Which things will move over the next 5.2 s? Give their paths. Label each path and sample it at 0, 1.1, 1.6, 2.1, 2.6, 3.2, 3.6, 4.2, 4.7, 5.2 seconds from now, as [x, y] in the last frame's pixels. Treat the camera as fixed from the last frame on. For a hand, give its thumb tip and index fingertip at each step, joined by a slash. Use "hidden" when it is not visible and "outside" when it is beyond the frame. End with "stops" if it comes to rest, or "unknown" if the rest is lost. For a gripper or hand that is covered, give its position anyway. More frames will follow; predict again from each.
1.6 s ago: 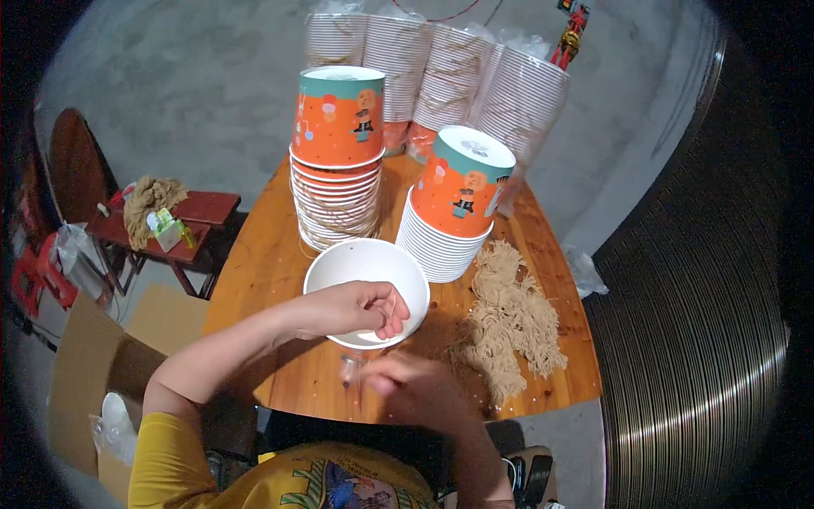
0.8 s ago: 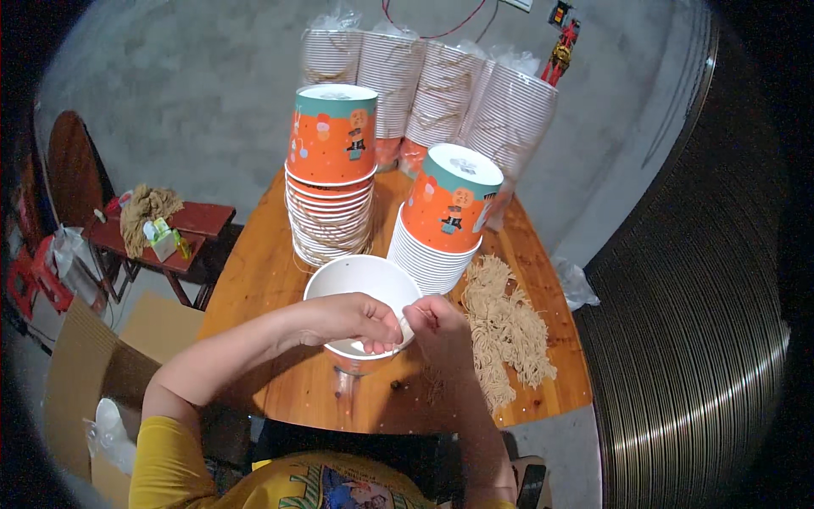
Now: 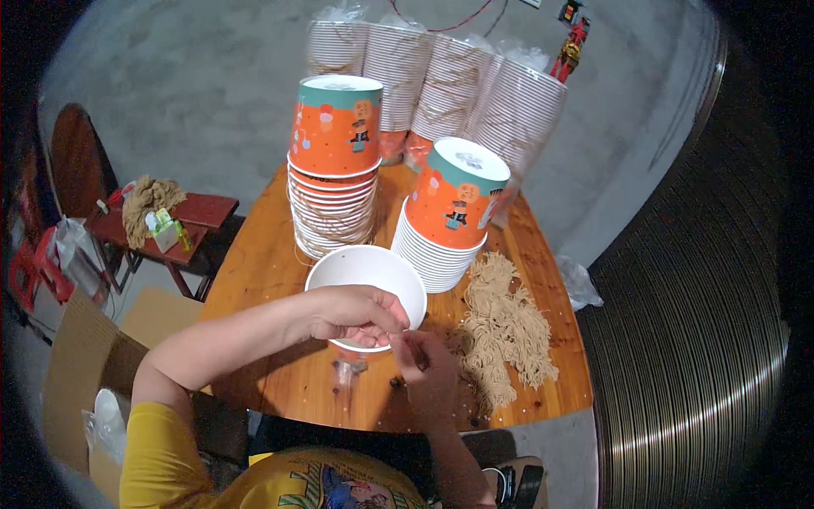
left hand: [399, 332]/[403, 327] [386, 336]/[390, 328] [388, 331]/[387, 327] [386, 332]/[395, 321] [387, 335]/[385, 327] [391, 328]/[393, 320] [394, 334]/[396, 324] [385, 334]/[385, 328] [397, 332]/[399, 322] [394, 342]/[393, 334]

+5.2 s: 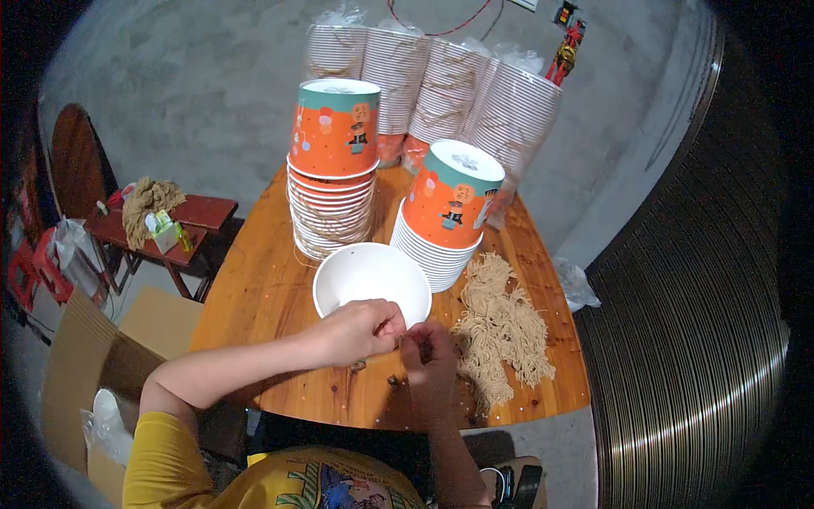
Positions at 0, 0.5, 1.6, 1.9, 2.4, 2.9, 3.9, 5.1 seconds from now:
left hand: [392, 340]/[391, 332] [398, 328]/[396, 323] [396, 329]/[399, 306] [396, 329]/[398, 305] [392, 330]/[396, 305] [394, 331]/[399, 306] [403, 318]/[394, 318] [375, 349]/[372, 341]
right hand: [403, 340]/[409, 335] [403, 337]/[410, 334] [405, 334]/[414, 328] [407, 332]/[410, 328] [404, 331]/[405, 330] [409, 332]/[411, 334] [409, 343]/[410, 344] [419, 329]/[426, 323]

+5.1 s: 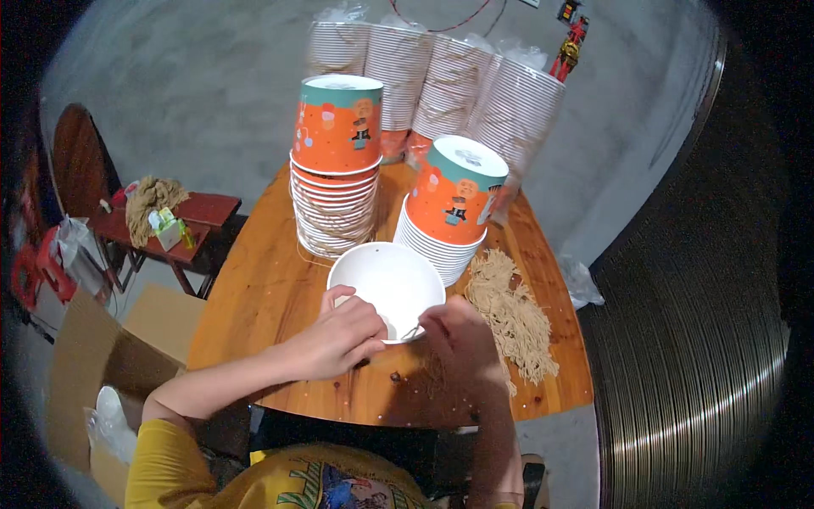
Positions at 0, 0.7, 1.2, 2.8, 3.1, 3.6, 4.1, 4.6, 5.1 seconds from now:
orange and teal paper bucket: [387, 293] [364, 288] [369, 293] [346, 290] [349, 298] [351, 291] [348, 289] [338, 292] [338, 292]
piece of jute twine: [412, 332] [371, 316] [365, 312] [403, 281] [410, 285] [403, 284] [401, 290] [380, 304] [381, 303]
left hand: [378, 345]/[375, 337] [357, 328]/[349, 330] [346, 352]/[349, 339] [393, 321]/[405, 312] [394, 325]/[389, 308] [404, 352]/[400, 336] [383, 340]/[379, 316] [355, 349]/[371, 320] [355, 348]/[373, 317]
right hand: [422, 325]/[429, 319] [373, 299]/[384, 303] [371, 299]/[380, 299] [433, 301]/[421, 282] [419, 321]/[415, 320] [420, 332]/[411, 335] [409, 335]/[415, 336] [382, 336]/[392, 335] [381, 336]/[392, 335]

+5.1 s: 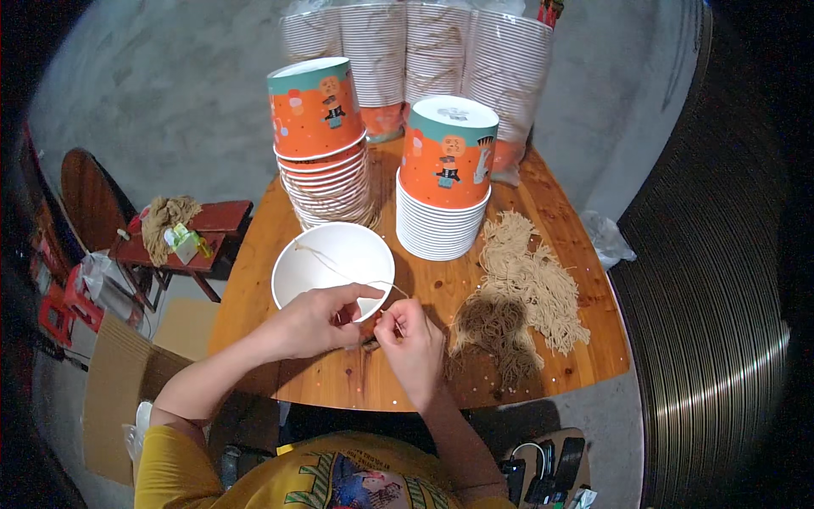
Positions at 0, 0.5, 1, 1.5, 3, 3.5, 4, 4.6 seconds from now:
orange and teal paper bucket: [333, 276] [335, 279] [337, 282] [341, 278] [349, 277] stops
piece of jute twine: [382, 282] [388, 284] [395, 289] [339, 261] [392, 271] [403, 284] [384, 291] [393, 298]
left hand: [356, 333]/[373, 298] [373, 307]/[370, 306] [381, 288]/[383, 287] [396, 304]/[396, 305] [401, 308]/[404, 315] [402, 307]/[407, 315] [390, 309]/[398, 298] [388, 317]/[394, 297]
right hand: [386, 317]/[396, 315] [385, 313]/[393, 308] [410, 315]/[410, 307] [395, 295]/[400, 288] [419, 313]/[422, 307] [396, 322]/[402, 322] [404, 323]/[405, 318] [399, 311]/[407, 308]

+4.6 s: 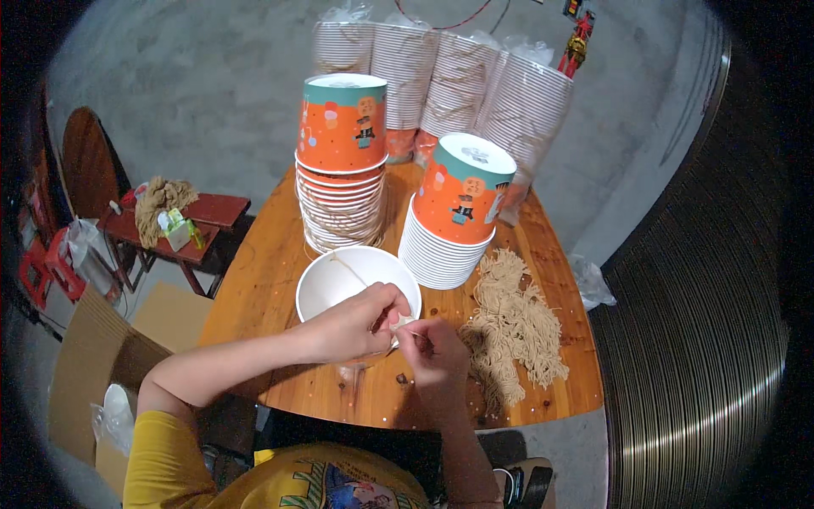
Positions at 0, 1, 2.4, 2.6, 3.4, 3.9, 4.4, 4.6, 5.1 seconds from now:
orange and teal paper bucket: [359, 298] [364, 294] [370, 296] [368, 295] [369, 294] [371, 298] [379, 295] [386, 297] [381, 306]
piece of jute twine: [398, 321] [396, 328] [398, 306] [396, 307] [399, 308] [407, 299] [392, 300] [403, 297] [428, 296]
left hand: [392, 338]/[400, 319] [393, 332]/[392, 326] [402, 340]/[412, 323] [400, 339]/[402, 331] [405, 333]/[402, 327] [384, 358]/[381, 342] [390, 346]/[389, 334] [389, 349]/[386, 345] [368, 338]/[369, 336]
right hand: [402, 333]/[410, 331] [405, 342]/[411, 342] [418, 344]/[421, 341] [420, 342]/[425, 341] [414, 346]/[421, 339] [435, 340]/[437, 332] [404, 341]/[406, 331] [407, 349]/[406, 337] [435, 335]/[432, 326]

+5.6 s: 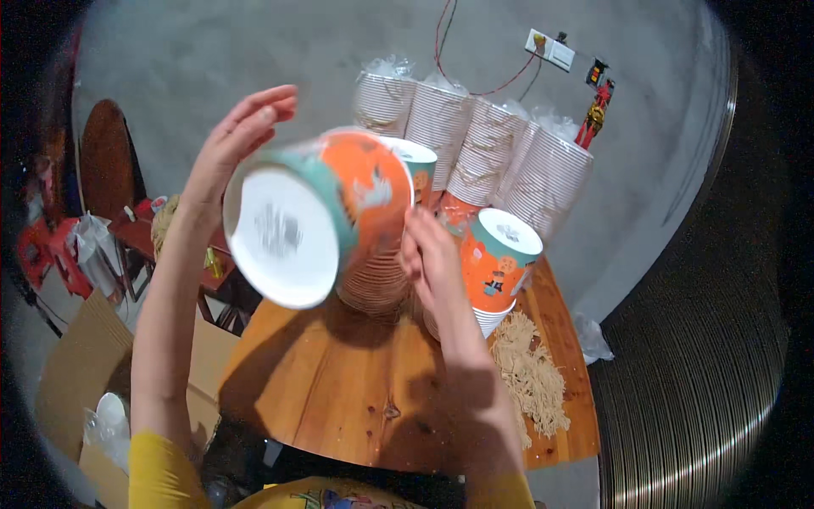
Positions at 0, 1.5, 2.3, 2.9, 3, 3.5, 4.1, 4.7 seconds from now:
orange and teal paper bucket: [320, 216] [394, 183] stops
orange and teal paper bucket: [497, 260] [538, 216] [410, 349] stops
piece of jute twine: hidden hidden hidden [479, 370] [478, 369] [464, 405] [434, 405] [427, 420]
left hand: [266, 117]/[288, 102] [472, 228]/[477, 229] [409, 372]/[410, 366] [415, 387]/[415, 381] [415, 388]/[414, 382] [432, 399]/[438, 382] [396, 412]/[393, 418] [403, 434]/[403, 438]
right hand: [406, 216]/[401, 226] [540, 254]/[563, 228] [514, 378]/[512, 374] [481, 383]/[481, 378] [477, 382]/[478, 377] [428, 427]/[431, 427] [479, 400]/[483, 397] [442, 421]/[448, 412]

